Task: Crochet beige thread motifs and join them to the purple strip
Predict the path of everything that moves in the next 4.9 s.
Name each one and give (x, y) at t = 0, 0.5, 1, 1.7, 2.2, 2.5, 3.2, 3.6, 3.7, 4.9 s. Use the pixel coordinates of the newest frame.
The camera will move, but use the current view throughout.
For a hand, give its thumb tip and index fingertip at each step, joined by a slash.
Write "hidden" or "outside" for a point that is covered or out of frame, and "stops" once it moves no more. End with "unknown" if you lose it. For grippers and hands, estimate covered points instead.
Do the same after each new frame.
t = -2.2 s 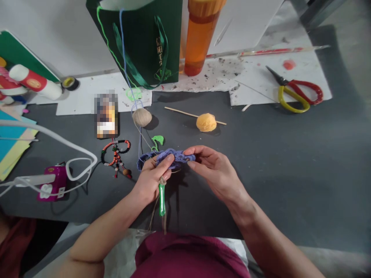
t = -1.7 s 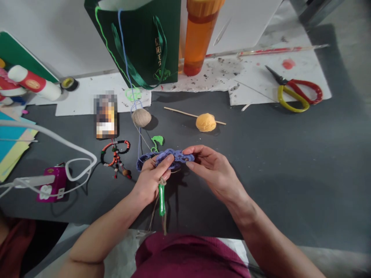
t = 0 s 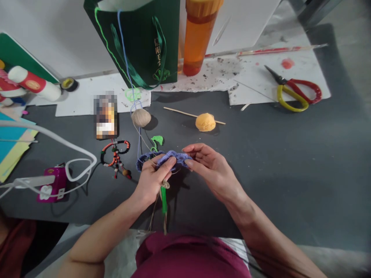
left hand: (183, 157)/(172, 165) (183, 157)/(170, 168) (182, 156)/(173, 164) (183, 157)/(173, 166) (188, 163)/(176, 165) (189, 164)/(175, 168) (189, 164)/(177, 169) (189, 163)/(178, 167) (188, 163)/(178, 166) (184, 159)/(177, 154)
right hand: (182, 159)/(182, 152) (182, 159)/(180, 155) (181, 157)/(184, 159) (181, 157)/(185, 161) (180, 158)/(183, 161) (182, 157)/(185, 161) (185, 154)/(187, 163) (182, 154)/(184, 161) (182, 154)/(184, 160) (187, 152)/(190, 159)

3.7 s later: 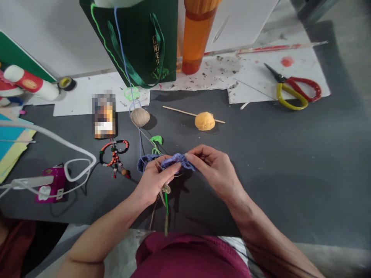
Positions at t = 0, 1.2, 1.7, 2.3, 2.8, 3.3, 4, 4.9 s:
green-handled crochet hook: (166, 202) (164, 201) (150, 198) (147, 200) (148, 198) (142, 203) (178, 232) (200, 195)
beige crochet motif: (166, 188) (162, 186) (154, 186) (153, 185) (156, 183) (149, 188) (164, 206) (183, 201)
left hand: (188, 162)/(178, 165) (183, 158)/(176, 153) (176, 161)/(172, 150) (175, 163)/(170, 167) (169, 161)/(172, 155) (171, 167)/(171, 158) (165, 169)/(164, 161) (190, 205)/(166, 160)
right hand: (181, 153)/(184, 159) (187, 151)/(189, 158) (189, 151)/(191, 157) (190, 152)/(191, 157) (189, 151)/(189, 157) (190, 149)/(188, 154) (173, 224)/(160, 229) (188, 196)/(189, 191)

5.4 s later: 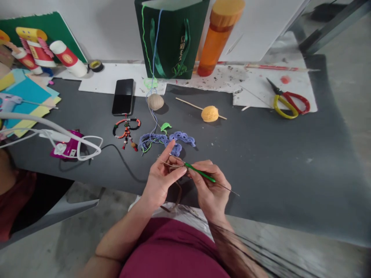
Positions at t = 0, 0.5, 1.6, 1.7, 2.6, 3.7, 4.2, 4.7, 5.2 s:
green-handled crochet hook: (201, 173) (201, 168) (200, 168) (200, 164) (192, 149) (194, 150) (204, 151) (204, 152) (207, 154)
beige crochet motif: (182, 168) (186, 170) (180, 169) (180, 169) (179, 160) (182, 159) (186, 157) (185, 160) (184, 162)
left hand: (188, 168)/(175, 140) (188, 171)/(164, 139) (183, 162)/(180, 138) (182, 161)/(182, 140) (177, 151)/(173, 137) (178, 152)/(173, 136) (187, 158)/(177, 135) (186, 156)/(169, 131) (185, 159)/(167, 132)
right hand: (190, 170)/(193, 171) (191, 164)/(189, 160) (182, 164)/(183, 165) (181, 162)/(181, 164) (179, 155)/(180, 163) (181, 153)/(179, 153) (189, 150)/(186, 150) (188, 153)/(187, 152) (189, 155)/(187, 154)

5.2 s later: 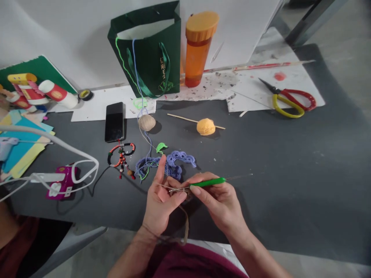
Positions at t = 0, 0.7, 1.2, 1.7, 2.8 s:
green-handled crochet hook: (209, 182) (207, 199) (209, 190) (216, 194) (226, 202)
beige crochet motif: (185, 192) (178, 200) (182, 194) (185, 198) (193, 207)
left hand: (186, 190)/(163, 154) (184, 184)/(182, 160) (189, 178)/(181, 156) (193, 182)/(186, 159) (202, 190)/(190, 163)
right hand: (189, 187)/(187, 184) (192, 178)/(182, 178) (197, 183)/(184, 172) (200, 183)/(187, 176) (202, 169)/(192, 165)

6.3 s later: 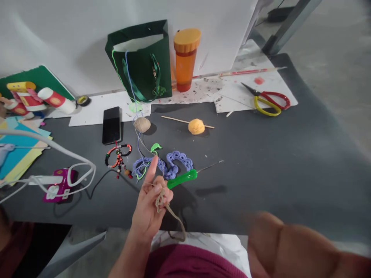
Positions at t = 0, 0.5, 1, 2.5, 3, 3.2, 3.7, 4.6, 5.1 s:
green-handled crochet hook: (183, 179) (190, 180) (190, 176) (214, 202) (202, 201) (204, 189) (210, 198) (221, 211) (207, 191)
beige crochet motif: (161, 201) (167, 200) (170, 199) (183, 195) (178, 196) (181, 189) (185, 195) (192, 202) (184, 191)
left hand: (165, 183)/(152, 154) (172, 186)/(159, 155) (168, 184)/(153, 152) (190, 194)/(164, 158) (184, 179)/(181, 155) (189, 175)/(184, 157) (192, 178)/(182, 158) (197, 183)/(189, 165) (189, 176)/(186, 167)

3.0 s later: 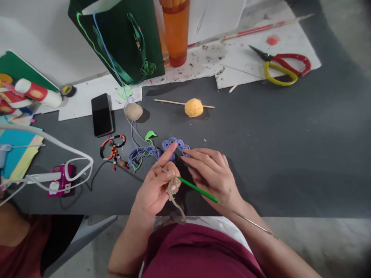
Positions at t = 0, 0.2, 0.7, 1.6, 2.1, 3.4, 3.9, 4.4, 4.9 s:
purple crocheted strip: (170, 145) (170, 145) (170, 145) (175, 146) (176, 146) (174, 160) (174, 157) (173, 152) (174, 146)
green-handled crochet hook: (198, 190) (202, 177) (209, 185) (219, 198) (205, 179) (210, 183) (207, 179) (201, 180) (208, 181)
beige crochet motif: (173, 186) (177, 179) (182, 184) (189, 191) (180, 181) (185, 178) (186, 177) (180, 180) (184, 179)
left hand: (178, 170)/(176, 143) (184, 164)/(181, 144) (187, 167)/(179, 146) (193, 172)/(186, 151) (185, 165)/(182, 155) (192, 165)/(182, 174) (191, 164)/(183, 167) (185, 167)/(180, 163) (189, 167)/(179, 145)
right hand: (195, 166)/(181, 162) (192, 167)/(180, 166) (194, 166)/(182, 156) (192, 151)/(190, 155) (185, 151)/(187, 152) (181, 156)/(183, 160) (184, 150)/(186, 157) (187, 148)/(186, 155) (192, 148)/(186, 152)

